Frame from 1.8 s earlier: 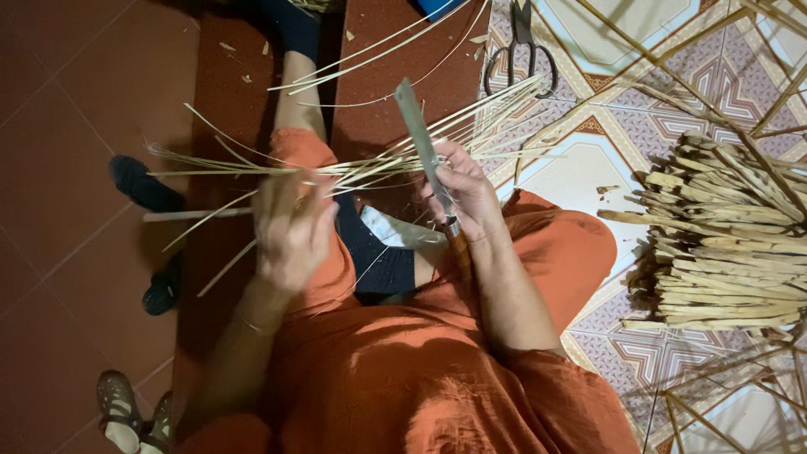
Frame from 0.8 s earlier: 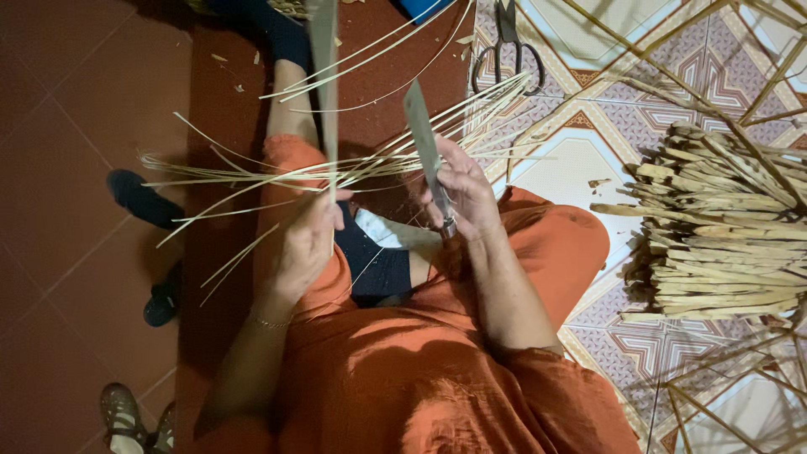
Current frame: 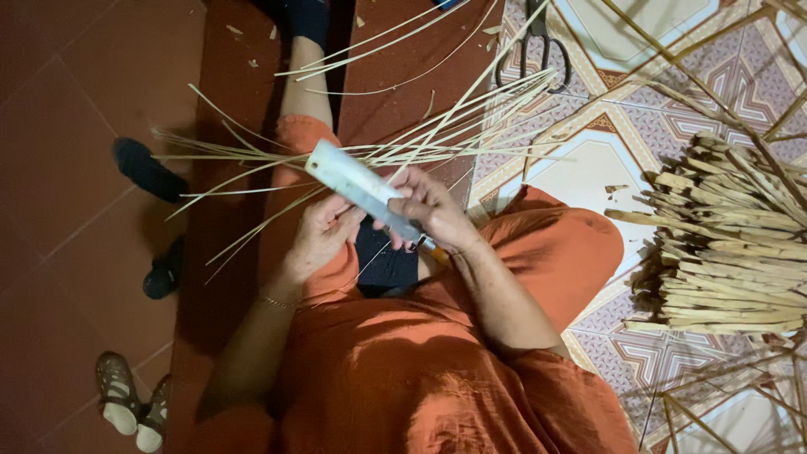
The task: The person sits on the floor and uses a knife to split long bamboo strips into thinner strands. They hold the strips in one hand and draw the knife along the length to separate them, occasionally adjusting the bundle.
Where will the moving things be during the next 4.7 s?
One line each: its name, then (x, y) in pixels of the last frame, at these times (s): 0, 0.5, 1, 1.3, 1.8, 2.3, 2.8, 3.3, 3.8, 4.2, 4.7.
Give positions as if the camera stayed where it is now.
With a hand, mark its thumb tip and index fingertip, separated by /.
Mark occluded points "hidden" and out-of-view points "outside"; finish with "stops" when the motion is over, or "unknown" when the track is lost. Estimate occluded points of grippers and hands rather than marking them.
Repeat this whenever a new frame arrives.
wooden-handled knife: (382, 207) (389, 199) (408, 185) (416, 179) (406, 185) (385, 205) (403, 191) (427, 176) (379, 210) (416, 182) (434, 170)
long bamboo strip: (422, 145) (421, 157) (408, 183) (400, 189) (416, 167) (387, 197) (399, 187) (402, 185) (387, 193) (396, 190) (402, 185)
left hand: (361, 212)/(369, 208) (348, 230)/(358, 231) (329, 253)/(333, 255) (314, 260)/(321, 264) (340, 231)/(345, 224) (365, 213)/(372, 208) (342, 237)/(349, 235) (333, 240)/(337, 241) (359, 213)/(367, 212) (336, 238)/(339, 236) (328, 244)/(330, 245)
right hand: (391, 202)/(387, 190) (400, 195)/(397, 187) (417, 187)/(416, 176) (426, 181)/(426, 169) (416, 184)/(419, 173) (397, 201)/(397, 190) (419, 187)/(420, 177) (433, 176)/(435, 164) (390, 205)/(389, 193) (427, 180)/(432, 168) (443, 170)/(448, 158)

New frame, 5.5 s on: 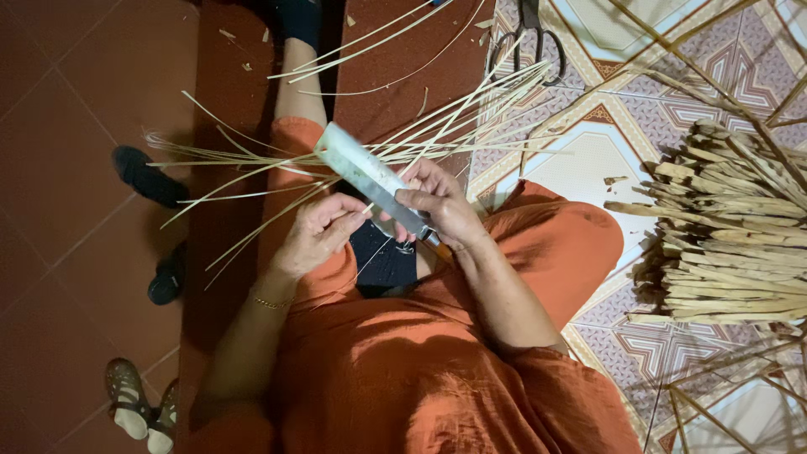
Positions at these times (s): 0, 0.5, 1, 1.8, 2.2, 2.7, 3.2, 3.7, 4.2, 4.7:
wooden-handled knife: (388, 197) (430, 169) (410, 179) (431, 165) (439, 169) (431, 167) (510, 138) (515, 137) (510, 135) (506, 141)
long bamboo strip: (383, 195) (386, 196) (383, 195) (376, 195) (354, 198) (363, 208) (392, 173) (405, 171) stops
left hand: (360, 220)/(365, 217) (332, 245)/(336, 243) (347, 233)/(354, 224) (333, 232)/(336, 229) (349, 209)/(353, 202) (350, 175)/(358, 181) (250, 188)/(263, 191) (336, 212)/(328, 191) (357, 184)/(360, 178) (364, 182)/(366, 179)
right hand: (403, 189)/(402, 179) (438, 168)/(442, 154) (420, 177)/(422, 164) (437, 162)/(437, 152) (446, 163)/(436, 134) (440, 167)/(430, 138) (514, 133)/(515, 105) (525, 137)/(520, 104) (518, 139)/(514, 104) (516, 140)/(510, 105)

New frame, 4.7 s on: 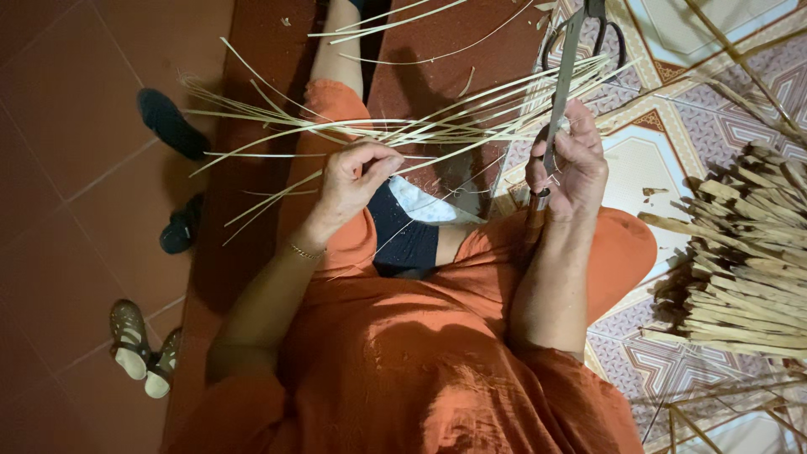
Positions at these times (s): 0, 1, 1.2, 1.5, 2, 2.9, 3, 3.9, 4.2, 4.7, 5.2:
wooden-handled knife: (552, 139) (536, 140) (539, 140) (566, 131) (589, 164) (597, 158) (575, 164) (420, 175) (434, 170) (451, 159) (484, 147)
long bamboo strip: (441, 159) (441, 157) (442, 153) (439, 140) (420, 145) (408, 139) (408, 141) (426, 159) (453, 148) (440, 153) (414, 168)
left hand: (397, 162)/(400, 159) (404, 156)/(404, 158) (401, 147)/(399, 154) (368, 133)/(371, 141) (233, 143)/(235, 148) (347, 153)/(350, 145) (354, 145)/(356, 141) (398, 172)/(401, 170) (383, 184)/(389, 177) (340, 207)/(344, 201) (304, 220)/(308, 214)
right hand: (564, 139)/(563, 101) (547, 140)/(549, 104) (546, 142)/(550, 108) (571, 130)/(579, 110) (618, 130)/(627, 94) (632, 124)/(650, 84) (599, 131)/(611, 82) (431, 172)/(425, 160) (446, 164)/(443, 155) (464, 156)/(472, 147) (497, 145)/(504, 139)

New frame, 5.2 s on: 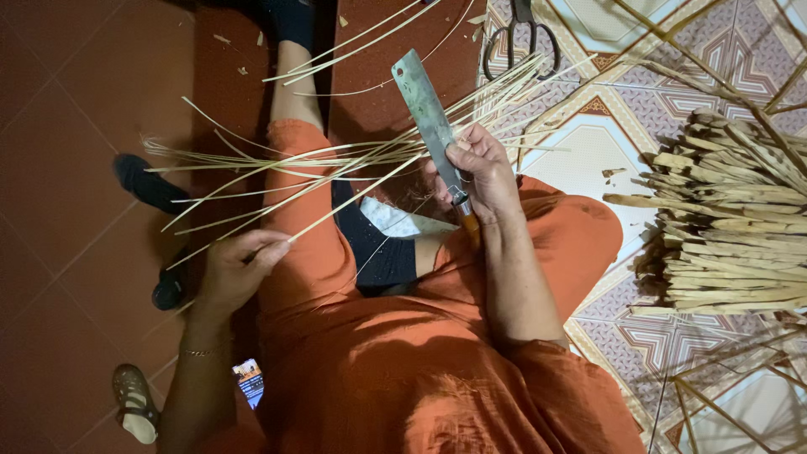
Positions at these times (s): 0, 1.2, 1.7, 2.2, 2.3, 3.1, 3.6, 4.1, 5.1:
wooden-handled knife: (441, 151) (405, 176) (498, 137) (401, 174) (444, 148) (373, 206) (384, 190) (411, 166) (384, 192)
long bamboo strip: (378, 182) (357, 205) (297, 231) (336, 218) (368, 190) (408, 159) (413, 156) (399, 167) (349, 209)
left hand: (282, 247)/(286, 241) (331, 229)/(336, 223) (295, 235)/(299, 234) (362, 201)/(368, 189) (344, 211)/(351, 201) (356, 196)/(361, 198) (345, 214)/(352, 211) (309, 237)/(316, 235) (346, 217)/(354, 213)
right hand: (452, 148)/(459, 140) (419, 166)/(420, 158) (498, 116)/(495, 113) (413, 168)/(406, 158) (452, 142)/(454, 132) (379, 196)/(371, 187) (392, 185)/(388, 177) (422, 162)/(426, 154) (392, 186)/(389, 178)

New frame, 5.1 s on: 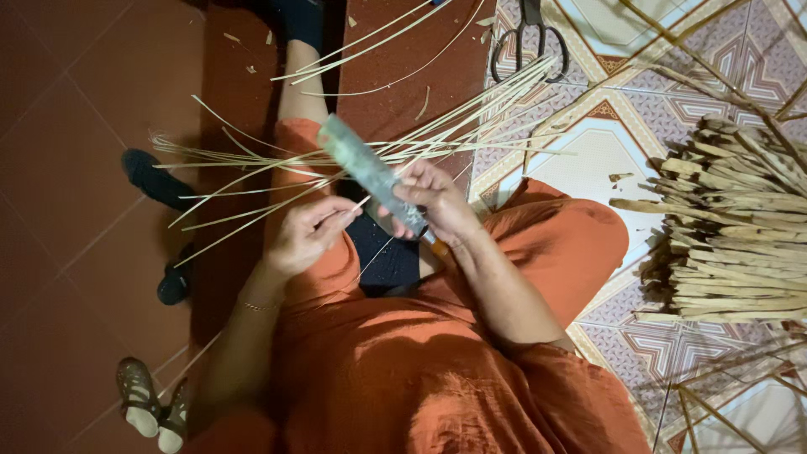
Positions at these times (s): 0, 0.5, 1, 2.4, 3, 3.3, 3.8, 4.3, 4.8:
wooden-handled knife: (388, 193) (380, 201) (387, 193) (428, 164) (494, 148) (413, 189) (529, 144) (581, 143) (583, 125)
long bamboo strip: (353, 209) (358, 208) (358, 210) (341, 221) (276, 258) (342, 218) (274, 207) (309, 37) (393, 20)
fine curved bamboo strand: (410, 76) (410, 76) (410, 76) (410, 76) (410, 76) (410, 76) (410, 76) (410, 76) (430, 54)
left hand: (350, 217)/(358, 214) (347, 215)/(357, 217) (342, 228)/(349, 223) (319, 236)/(325, 227) (307, 231)/(313, 223) (339, 224)/(346, 216) (263, 212)/(267, 205) outside (411, 1)/outside
right hand: (396, 187)/(394, 179) (393, 196)/(384, 181) (400, 188)/(398, 179) (430, 164)/(432, 156) (497, 128)/(493, 114) (423, 178)/(413, 157) (544, 113)/(543, 93) (610, 112)/(607, 90) (607, 97)/(602, 77)

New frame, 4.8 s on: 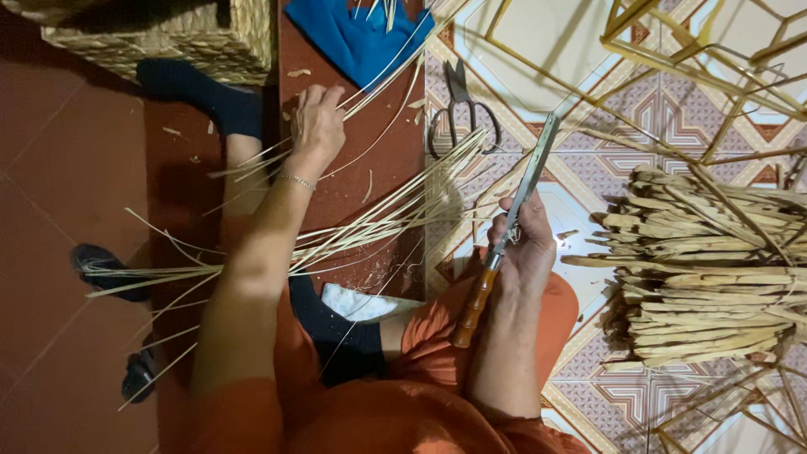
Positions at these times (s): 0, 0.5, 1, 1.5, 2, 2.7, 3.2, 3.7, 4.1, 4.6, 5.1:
wooden-handled knife: (509, 230) (500, 231) (489, 232) (439, 253) (406, 248) (337, 259) (454, 251) (478, 253) (478, 251) (460, 262) (438, 282)
long bamboo strip: (330, 113) (300, 147) stops
bundle of thin bamboo strips: (322, 246) (322, 246) (322, 246) (322, 246) (322, 246) (322, 246) (322, 246) (311, 255) (295, 262) (298, 282) (306, 285)
fine curved bamboo strand: (366, 149) (357, 150) (335, 171) stops
left hand: (338, 110)/(339, 91) (330, 160)/(335, 149) (436, 265)/(442, 243) (431, 313)/(429, 300) (393, 304)/(398, 302) (339, 310)/(347, 308) (296, 261)/(293, 251) (289, 253)/(290, 251) (266, 265)/(267, 263) (245, 295)/(243, 293) (269, 306)/(265, 305)
right hand: (526, 207)/(522, 181) (514, 206)/(512, 181) (505, 213)/(508, 187) (457, 235)/(457, 206) (427, 237)/(425, 224) (419, 245)/(420, 215) (461, 229)/(462, 230) (497, 225)/(491, 227) (496, 221)/(489, 228) (467, 230)/(466, 236) (431, 253)/(426, 240)

